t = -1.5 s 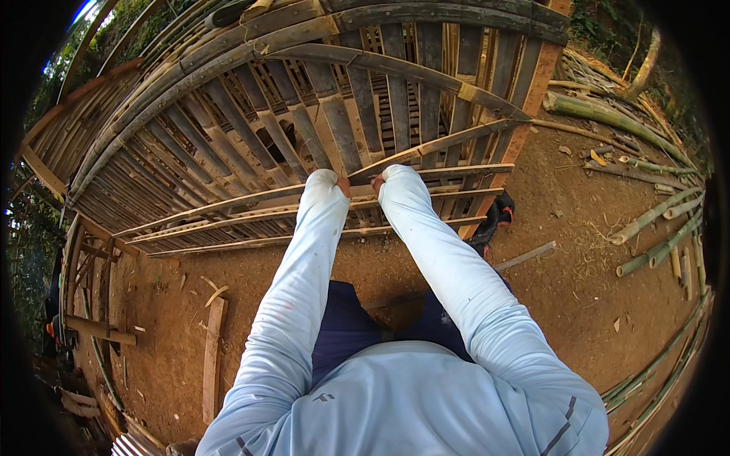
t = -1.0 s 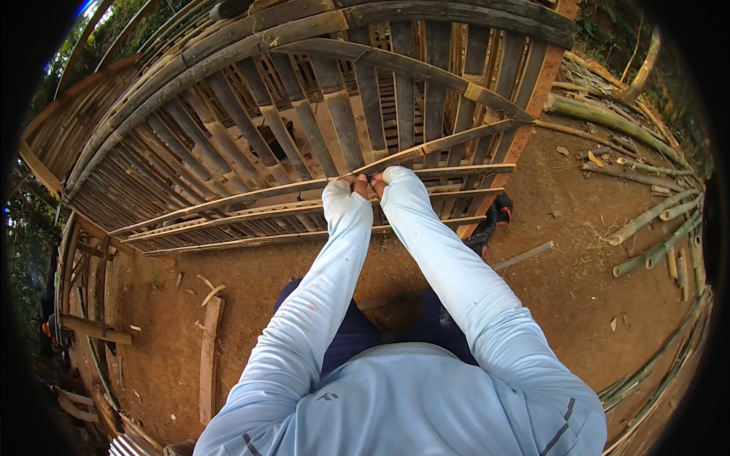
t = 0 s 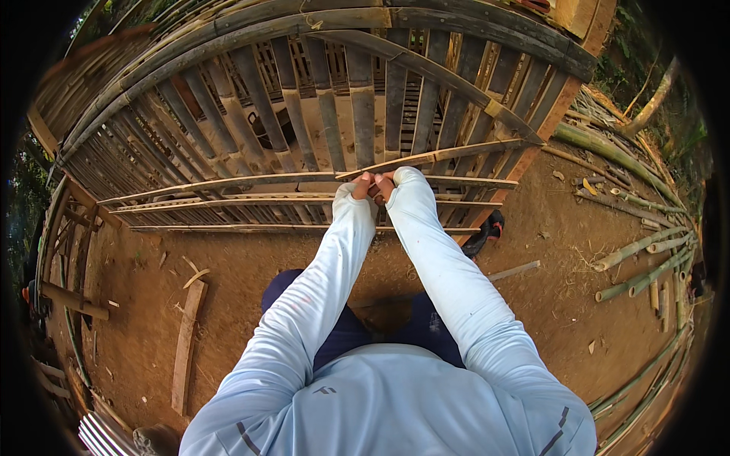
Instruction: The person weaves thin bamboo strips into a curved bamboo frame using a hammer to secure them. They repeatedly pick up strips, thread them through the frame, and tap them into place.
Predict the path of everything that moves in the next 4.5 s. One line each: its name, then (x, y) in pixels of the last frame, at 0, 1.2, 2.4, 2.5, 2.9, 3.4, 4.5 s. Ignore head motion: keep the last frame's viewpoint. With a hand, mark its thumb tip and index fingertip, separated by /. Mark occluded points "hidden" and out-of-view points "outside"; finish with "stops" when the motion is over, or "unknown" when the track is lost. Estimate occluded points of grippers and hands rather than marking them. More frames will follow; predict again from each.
left hand: (367, 174)/(380, 178) (375, 175)/(377, 183) (378, 176)/(381, 182) (380, 176)/(384, 183) (377, 179)/(379, 186) (377, 184)/(379, 187) (359, 183)/(329, 155)
right hand: (383, 179)/(384, 184) (383, 166)/(398, 190) (389, 180)/(386, 178) (388, 178)/(387, 177) (387, 178)/(390, 181) stops

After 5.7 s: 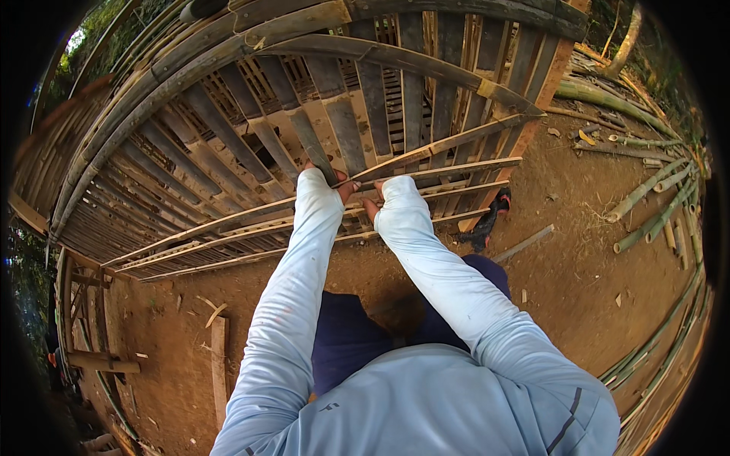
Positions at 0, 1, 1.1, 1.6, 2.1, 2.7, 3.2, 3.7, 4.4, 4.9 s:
left hand: (355, 186)/(328, 166) (358, 184)/(332, 165) (357, 184)/(331, 165) (358, 182)/(312, 157) (358, 181)/(314, 160) (356, 184)/(351, 175) (355, 184)/(349, 176) (359, 185)/(352, 175) (354, 184)/(351, 175) (355, 184)/(345, 172)
right hand: (367, 199)/(381, 191) (374, 187)/(378, 187) (371, 190)/(377, 186) (374, 186)/(379, 182) (375, 184)/(380, 182) (373, 184)/(369, 183) (375, 190)/(380, 182) (382, 196)/(380, 193) (368, 184)/(370, 182) (368, 181)/(372, 180)

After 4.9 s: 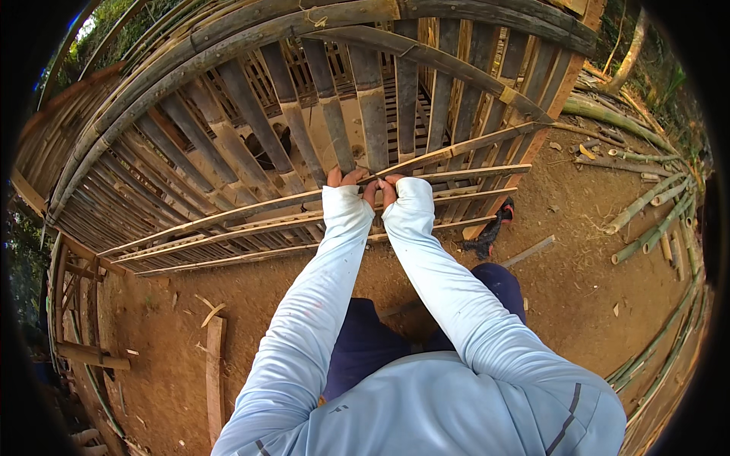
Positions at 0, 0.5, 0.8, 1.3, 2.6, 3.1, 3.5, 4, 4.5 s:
long metal pincers: hidden hidden hidden hidden hidden (452, 309) (464, 299) (482, 284) (512, 257)
left hand: (370, 183)/(361, 171) (372, 183)/(362, 170) (374, 182)/(364, 173) (374, 183)/(363, 173) (349, 181)/(333, 171) (330, 179)/(312, 169) (357, 187)/(339, 175) (369, 188)/(353, 173) (371, 185)/(358, 171)
right hand: (385, 181)/(388, 180) (388, 178)/(386, 184) (395, 178)/(390, 183) (389, 193)/(395, 179) (525, 285)/(527, 285) (474, 313)/(473, 314) (469, 312)/(470, 318) (504, 318)/(497, 319) (517, 285)/(518, 269)

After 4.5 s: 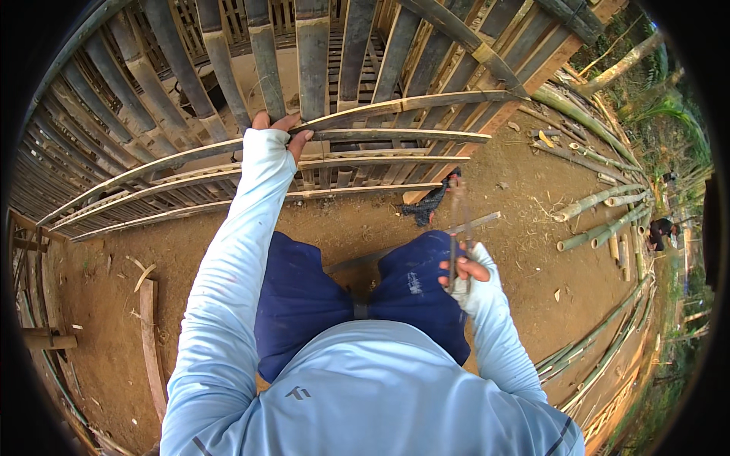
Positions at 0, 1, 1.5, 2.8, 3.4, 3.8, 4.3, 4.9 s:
long metal pincers: (459, 231) (348, 184) (366, 174) (366, 152) (349, 181) (349, 179) (361, 187) (360, 189)
left hand: (307, 134)/(294, 117) (312, 130)/(302, 112) (314, 129)/(306, 111) (315, 130)/(302, 116) (308, 133)/(296, 120) (318, 157)/(308, 145) (337, 136)/(345, 143) (339, 135)/(348, 142)
right hand: (461, 263)/(463, 246) (353, 237)/(362, 210) (360, 228)/(370, 216) (388, 168)/(389, 172) (354, 214)/(347, 221) (361, 206)/(350, 216) (367, 230)/(371, 220) (371, 220)/(374, 220)

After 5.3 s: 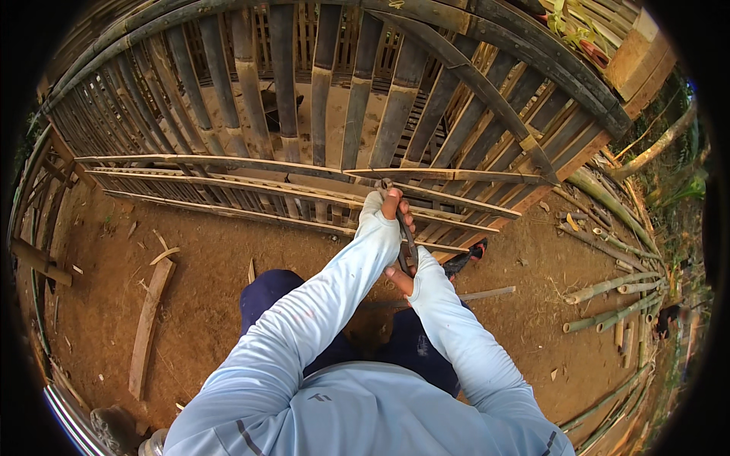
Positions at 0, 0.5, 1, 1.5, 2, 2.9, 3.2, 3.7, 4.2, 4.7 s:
long metal pincers: (405, 231) (395, 252) (397, 222) (400, 228) (401, 239) (398, 241) (399, 247) (412, 263) (401, 246) (395, 243)
left hand: (397, 187)/(398, 195) (385, 180)/(390, 204) (389, 186)/(387, 202) (393, 187)/(389, 203) (395, 185)/(399, 206) (398, 187)/(404, 206) (402, 187)/(401, 207) (411, 195)/(406, 208) (395, 188)/(406, 205) (377, 187)/(409, 198)
right hand: (390, 271)/(402, 252) (390, 277)/(394, 280) (394, 263)/(397, 256) (394, 243)/(395, 242) (393, 272)/(397, 275) (381, 287)/(392, 281) (379, 284)/(386, 277) (391, 286)/(396, 289) (386, 288)/(403, 273) (390, 278)/(398, 268)

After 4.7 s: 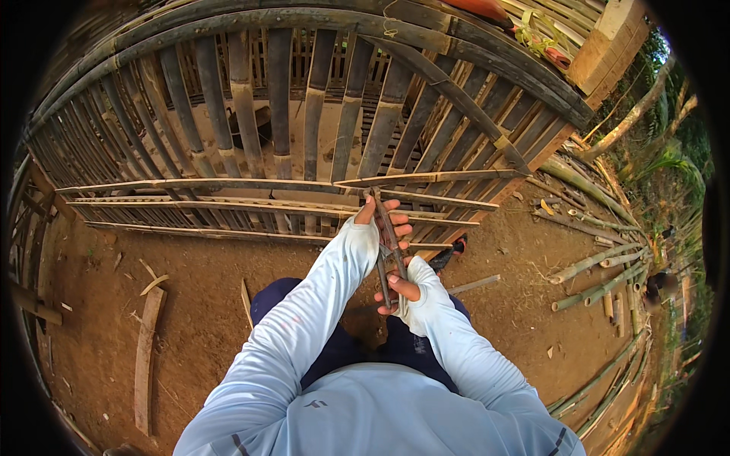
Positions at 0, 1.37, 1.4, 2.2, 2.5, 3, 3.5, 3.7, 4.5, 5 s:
long metal pincers: (388, 245) (390, 248) (390, 248) (394, 239) (385, 247) (361, 231) (360, 234) (362, 235) (362, 240) (380, 266)
left hand: (364, 195)/(394, 203) (382, 200)/(391, 215) (382, 199)/(390, 216) (408, 203)/(398, 219) (398, 221)/(390, 229) (384, 235)/(378, 237) (387, 230)/(382, 239) (395, 222)/(385, 236) (396, 234)/(387, 251) (397, 218)/(395, 239)
right hand: (390, 277)/(395, 268) (382, 275)/(388, 268) (381, 275)/(387, 270) (387, 294)/(396, 285) (378, 293)/(382, 282) (366, 289)/(370, 299) (368, 286)/(359, 291) (366, 291)/(358, 295) (375, 306)/(371, 310) (369, 297)/(361, 301)

